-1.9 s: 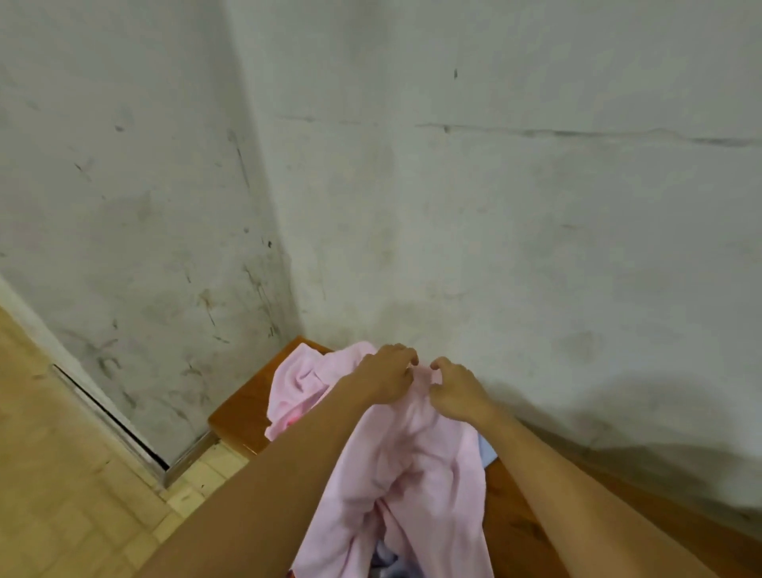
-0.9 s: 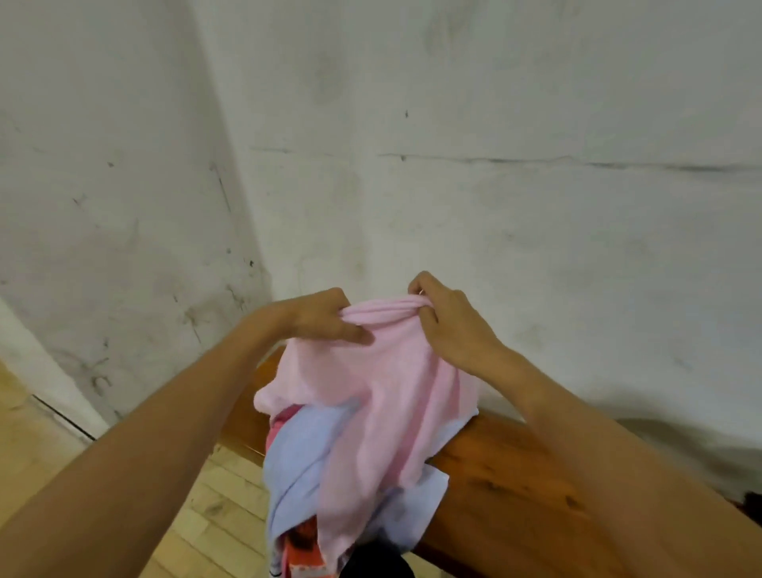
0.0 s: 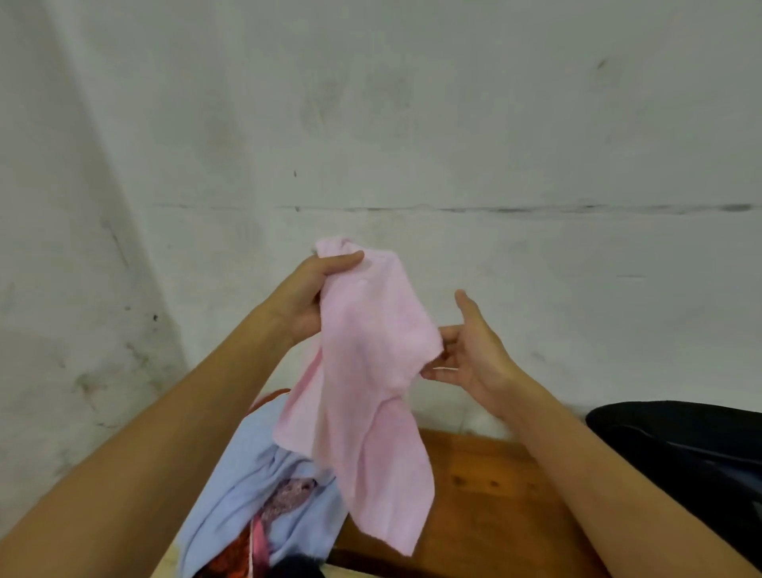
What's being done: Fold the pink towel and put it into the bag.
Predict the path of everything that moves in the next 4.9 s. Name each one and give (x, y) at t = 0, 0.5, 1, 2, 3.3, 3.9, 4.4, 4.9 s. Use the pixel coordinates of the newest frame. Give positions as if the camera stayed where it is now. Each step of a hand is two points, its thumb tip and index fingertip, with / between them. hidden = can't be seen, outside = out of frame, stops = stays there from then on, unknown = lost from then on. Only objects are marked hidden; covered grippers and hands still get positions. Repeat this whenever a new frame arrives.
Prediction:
pink towel: (367, 381) (397, 368) (426, 390) (439, 387) (452, 488) (450, 514) (453, 505) (452, 528)
left hand: (365, 259)/(369, 257) (394, 273)/(400, 274) (358, 296)/(352, 299) (354, 279)/(361, 277) (343, 532)/(331, 524) (354, 510)/(338, 512) (358, 496)/(361, 504) (371, 485)/(371, 493)
right hand: (447, 295)/(419, 350) (421, 333)/(420, 351) (537, 283)/(539, 281) (539, 349)/(536, 347) (581, 569)/(557, 542) (551, 546)/(557, 549) (555, 523)/(581, 532) (540, 527)/(534, 526)

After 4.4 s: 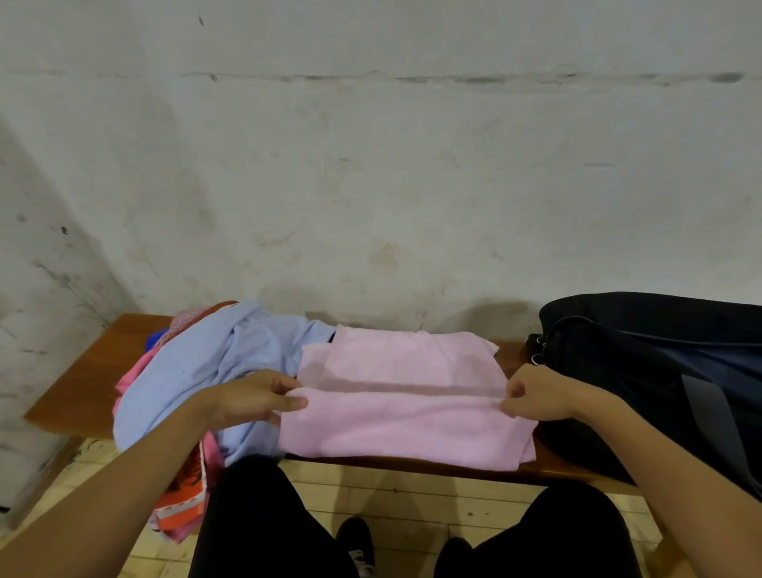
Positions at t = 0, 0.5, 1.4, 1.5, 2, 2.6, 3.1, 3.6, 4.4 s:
pink towel: (405, 399) (405, 419) (407, 414) (407, 412) (407, 409) (403, 412) (406, 412) (406, 409) (404, 402)
left hand: (308, 400)/(312, 406) (323, 388)/(323, 396) (323, 365)/(333, 355) (331, 363)/(337, 357) (343, 326)/(339, 317) (311, 349)/(310, 349) (315, 342)/(315, 348) (315, 356)/(309, 359) (307, 331)/(310, 330)
right hand: (501, 406)/(525, 412) (487, 411)/(482, 410) (470, 372)/(489, 348) (470, 371)/(481, 352) (484, 352)/(481, 349) (465, 363)/(462, 354) (470, 351)/(471, 351) (470, 335)/(473, 342) (479, 315)/(479, 313)

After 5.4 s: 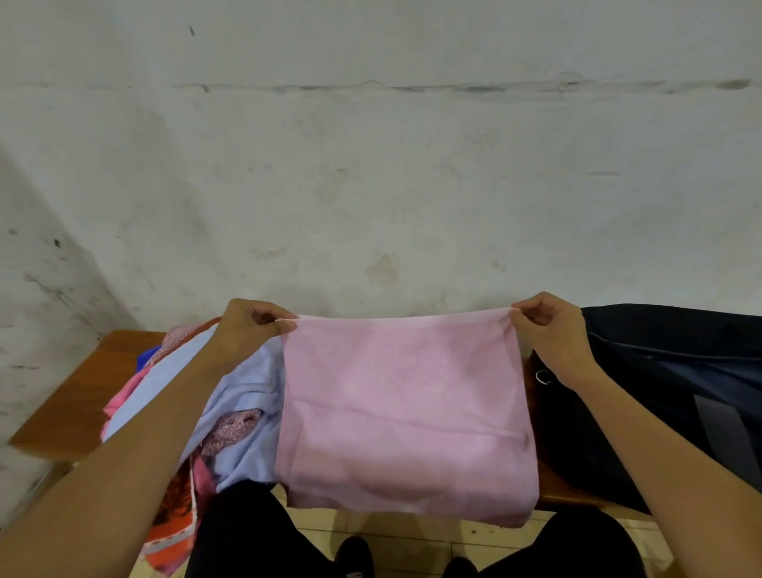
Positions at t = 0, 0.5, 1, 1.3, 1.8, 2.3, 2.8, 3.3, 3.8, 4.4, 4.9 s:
pink towel: (407, 415) (404, 410) (404, 413) (413, 360) (408, 255) (421, 287) (416, 346) (415, 434) (405, 420) (404, 406) (404, 410)
left hand: (291, 327)/(295, 320) (284, 307)/(291, 299) (286, 316)/(286, 310) (284, 252)/(288, 251) (293, 206)/(294, 205) (304, 217)/(305, 218) (299, 321)/(297, 321) (286, 437)/(292, 440) (293, 367)/(296, 373) (306, 345)/(311, 354) (312, 355)/(311, 361)
right hand: (513, 313)/(512, 310) (512, 302)/(512, 302) (517, 315)/(516, 315) (530, 244)/(527, 228) (564, 207)/(545, 200) (555, 223)/(545, 220) (544, 327)/(543, 332) (570, 454)/(555, 459) (509, 376)/(508, 379) (503, 355)/(493, 360) (490, 363)/(491, 366)

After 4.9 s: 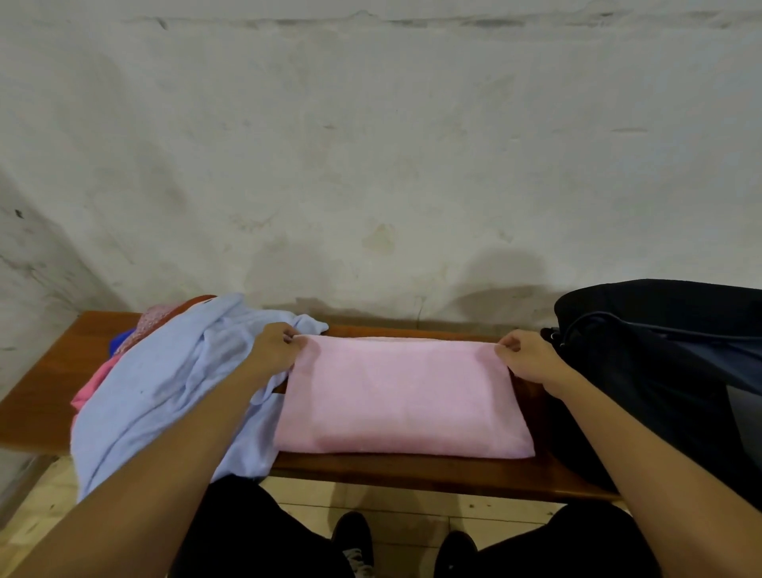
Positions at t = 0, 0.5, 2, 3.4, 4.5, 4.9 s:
pink towel: (402, 397) (403, 397) (407, 379) (406, 383) (417, 385) (417, 385)
left hand: (302, 339)/(300, 346) (295, 321)/(287, 340) (294, 432)/(304, 416) (305, 442)/(307, 420) (380, 390)/(371, 351) (397, 379)/(387, 335)
right hand: (496, 347)/(497, 349) (496, 344)/(494, 345) (519, 441)/(515, 429) (511, 424)/(518, 396) (450, 383)/(463, 345) (441, 370)/(450, 335)

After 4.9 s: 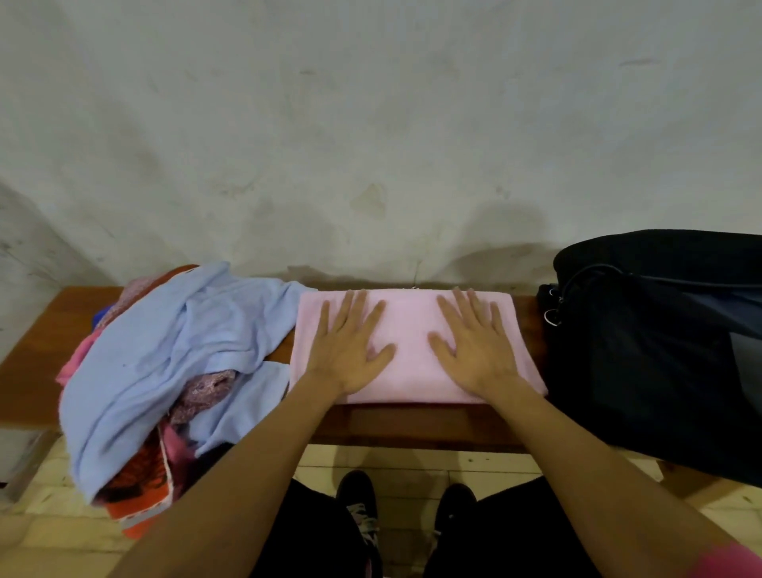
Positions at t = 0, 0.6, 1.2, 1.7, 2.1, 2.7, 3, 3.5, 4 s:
pink towel: (413, 346) (413, 346) (413, 346) (416, 351) (426, 359) (428, 364) (430, 359) (450, 358) (456, 365)
left hand: (390, 343)/(378, 298) (363, 331)/(350, 292) (334, 404)/(333, 347) (287, 385)/(311, 362) (331, 356)/(344, 345) (300, 328)/(320, 323) (352, 281)/(359, 294) (454, 279)/(442, 295) (475, 286)/(465, 288)
right hand: (435, 331)/(444, 295) (444, 324)/(457, 292) (437, 385)/(438, 338) (339, 404)/(354, 349) (327, 355)/(334, 341) (386, 344)/(388, 329) (432, 341)/(435, 333) (513, 361)/(519, 350) (491, 390)/(507, 353)

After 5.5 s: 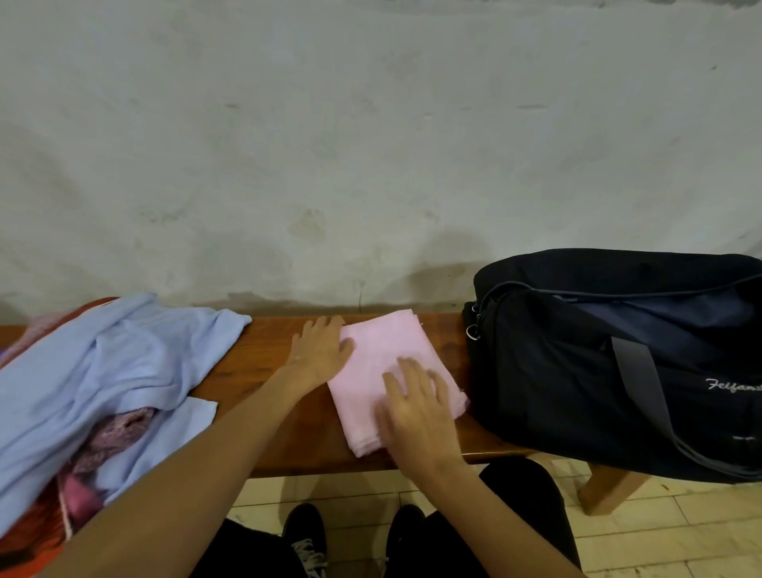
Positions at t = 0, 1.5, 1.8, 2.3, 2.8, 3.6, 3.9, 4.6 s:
pink towel: (391, 379) (472, 345) (508, 337) (609, 305) (648, 284) (631, 332) (634, 335) (638, 335)
left hand: (350, 337)/(342, 326) (447, 240)/(445, 259) (473, 235)/(480, 263) (575, 286)/(576, 254) (607, 270)/(631, 238) (609, 355)/(590, 334) (594, 359)/(575, 349) (611, 336)/(584, 326)
right hand: (374, 416)/(384, 381) (539, 324)/(509, 329) (565, 321)/(547, 312) (663, 280)/(644, 296) (717, 290)/(676, 274) (681, 367)/(651, 324) (701, 375)/(652, 334) (671, 361)/(682, 354)

